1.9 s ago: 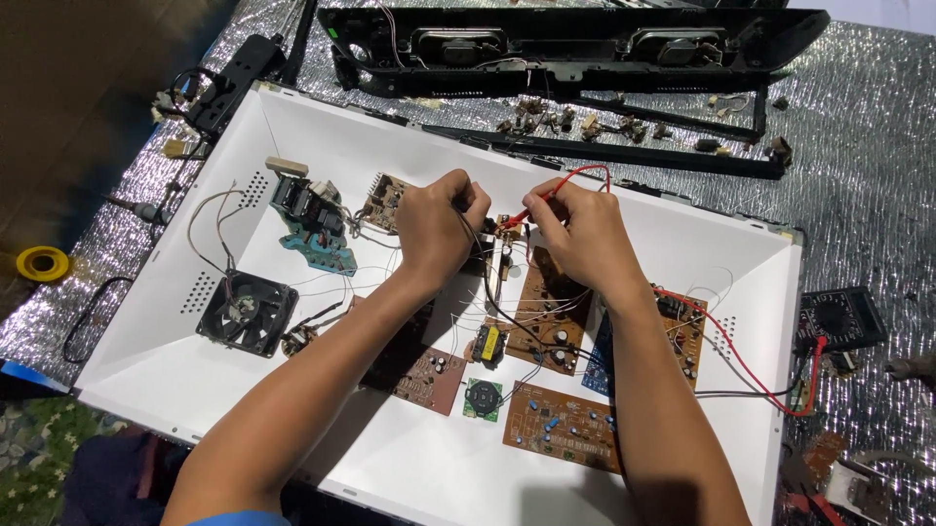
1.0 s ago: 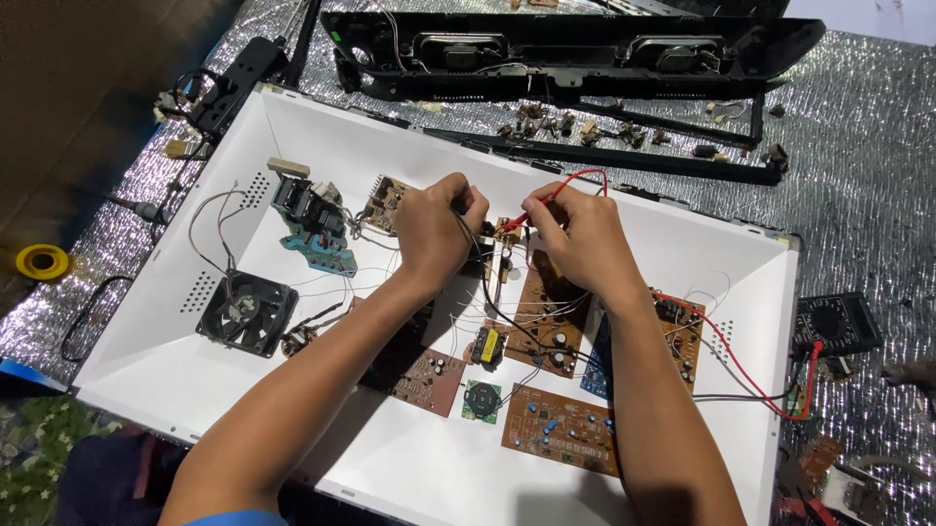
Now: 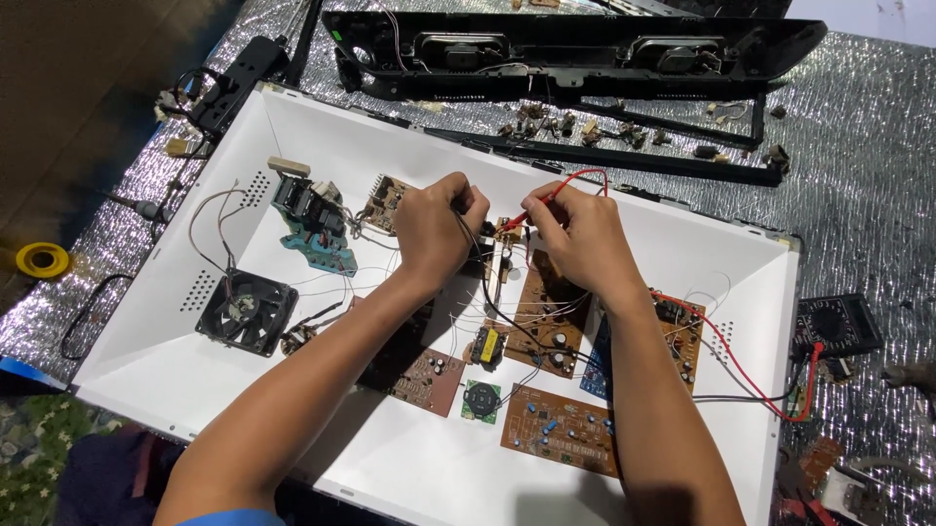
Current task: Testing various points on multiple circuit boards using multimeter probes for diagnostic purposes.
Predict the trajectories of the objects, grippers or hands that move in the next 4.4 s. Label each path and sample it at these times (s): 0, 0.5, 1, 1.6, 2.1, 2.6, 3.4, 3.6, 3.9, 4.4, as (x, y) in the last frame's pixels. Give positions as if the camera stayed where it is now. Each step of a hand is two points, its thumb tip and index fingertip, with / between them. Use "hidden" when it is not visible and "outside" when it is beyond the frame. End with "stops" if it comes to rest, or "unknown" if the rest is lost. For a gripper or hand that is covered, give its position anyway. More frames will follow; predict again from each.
red multimeter probe: (529, 210) (532, 210) (535, 210) (535, 211) (536, 214) (536, 213) (512, 199) (500, 206) stops
black multimeter probe: (461, 218) (462, 218) (474, 213) (473, 213) (475, 215) (471, 216) (448, 211) (442, 208) (436, 203) (436, 203)
left hand: (472, 193)/(469, 216) (474, 193)/(473, 215) (485, 192)/(480, 213) (485, 194)/(479, 214) (487, 195)/(483, 217) (486, 196)/(480, 217) (455, 185)/(454, 207) (449, 180)/(448, 203) (441, 177)/(440, 200) (443, 180)/(441, 201)
right hand: (530, 205)/(521, 207) (530, 203)/(524, 204) (533, 203)/(528, 207) (535, 204)/(530, 210) (539, 204)/(532, 207) (539, 203)/(532, 206) (519, 188)/(511, 195) (507, 198)/(499, 205) (514, 197)/(505, 200) (506, 200)/(505, 200)

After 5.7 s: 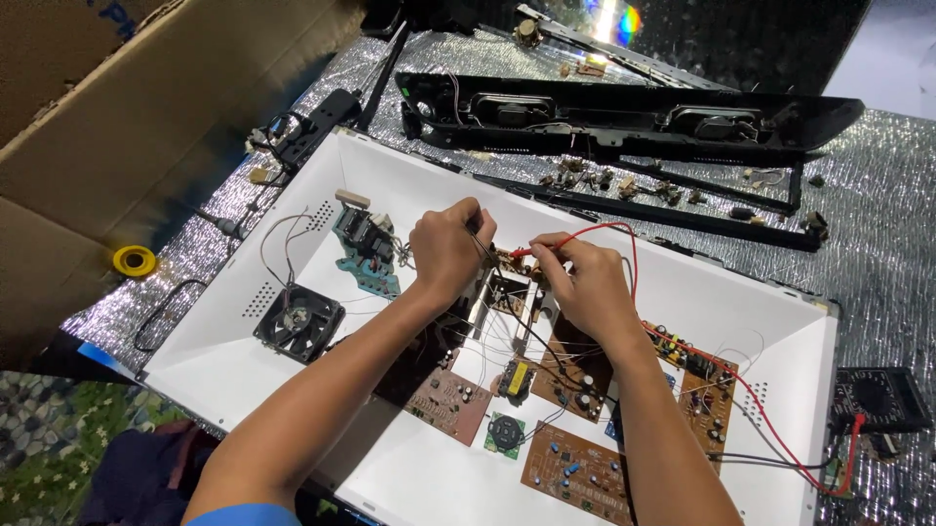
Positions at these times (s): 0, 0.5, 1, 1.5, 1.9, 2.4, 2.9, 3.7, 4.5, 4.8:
red multimeter probe: (535, 250) (536, 248) (522, 246) (489, 229) (481, 224) (480, 227) (480, 227) (477, 237) (469, 248) (466, 248)
black multimeter probe: (477, 237) (467, 230) (442, 231) (435, 228) (442, 227) (443, 224) (441, 222) (433, 238) (442, 257) (441, 256)
left hand: (481, 217)/(479, 238) (474, 211)/(473, 233) (447, 210)/(448, 232) (430, 207)/(432, 230) (436, 205)/(441, 226) (432, 202)/(436, 221) (430, 201)/(435, 220) (431, 213)/(433, 236) (443, 236)/(442, 255) (444, 236)/(441, 254)
right hand: (534, 254)/(531, 249) (535, 252)/(533, 249) (529, 245)/(524, 242) (488, 228)/(487, 228) (480, 220)/(481, 224) (478, 222)/(481, 227) (479, 224)/(480, 227) (481, 234)/(481, 237) (468, 243)/(471, 243) (463, 243)/(468, 245)

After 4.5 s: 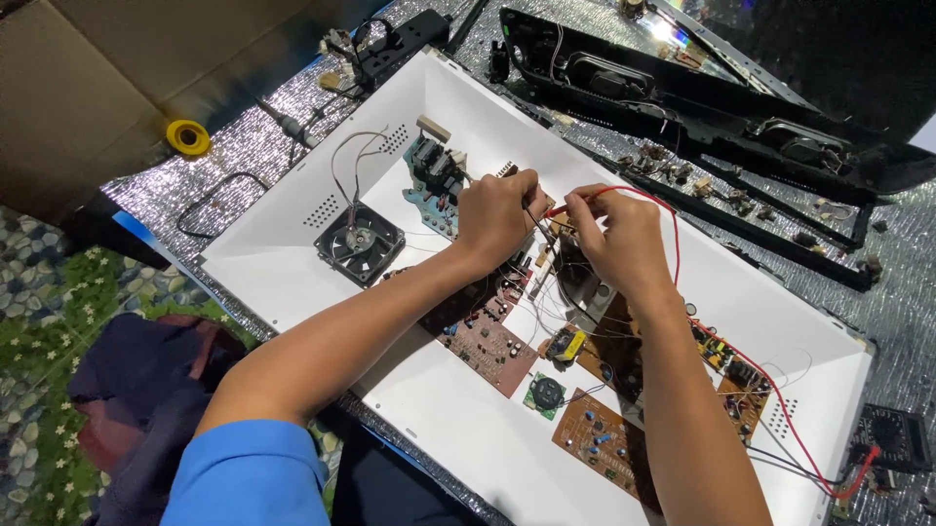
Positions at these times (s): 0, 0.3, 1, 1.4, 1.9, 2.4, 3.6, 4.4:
red multimeter probe: (566, 206) (563, 206) (566, 206) (567, 205) (567, 204) (567, 206) (569, 205) (552, 164)
black multimeter probe: (528, 209) (529, 208) (530, 227) (532, 240) (532, 238) (527, 226) (508, 199) (508, 173)
left hand: (535, 188)/(529, 208) (538, 189)/(529, 206) (541, 200)/(539, 206) (548, 208)/(540, 214) (549, 213)/(532, 223) (553, 205)/(522, 228) (535, 165)/(512, 211) (526, 139)/(510, 181)
right hand: (569, 200)/(568, 201) (564, 199)/(563, 203) (569, 201)/(567, 204) (570, 200)/(566, 205) (569, 200)/(568, 205) (567, 200)/(566, 205) (571, 199)/(569, 204) (552, 151)/(551, 172)

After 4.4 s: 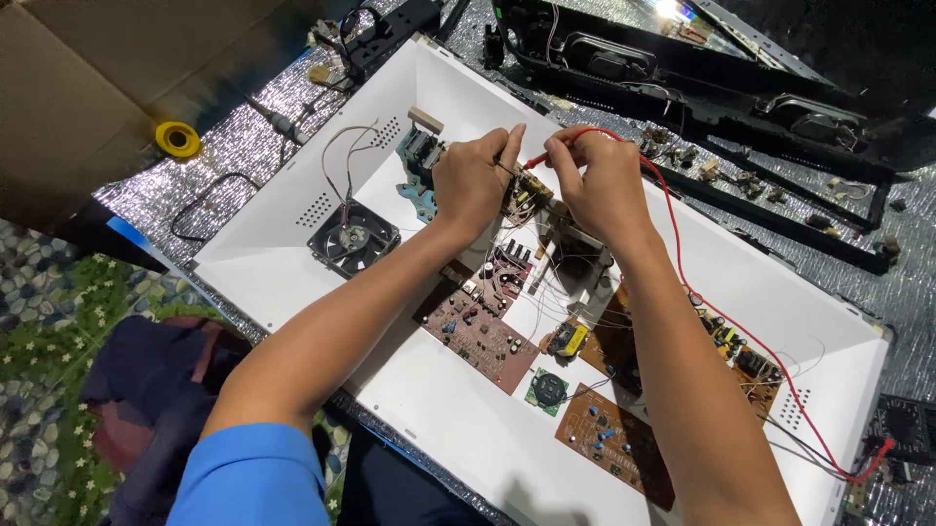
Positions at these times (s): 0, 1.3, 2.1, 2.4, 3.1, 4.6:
red multimeter probe: (547, 153) (538, 156) (539, 156) (536, 159) (537, 158) (526, 161)
left hand: (519, 129)/(505, 173) (514, 129)/(503, 168) (511, 128)/(505, 166) (509, 129)/(503, 167) (508, 128)/(503, 166) (498, 135)/(485, 183)
right hand: (547, 139)/(547, 162) (537, 147)/(535, 157) (539, 147)/(536, 155) (536, 147)/(533, 158) (538, 147)/(536, 160) (526, 152)/(525, 162)

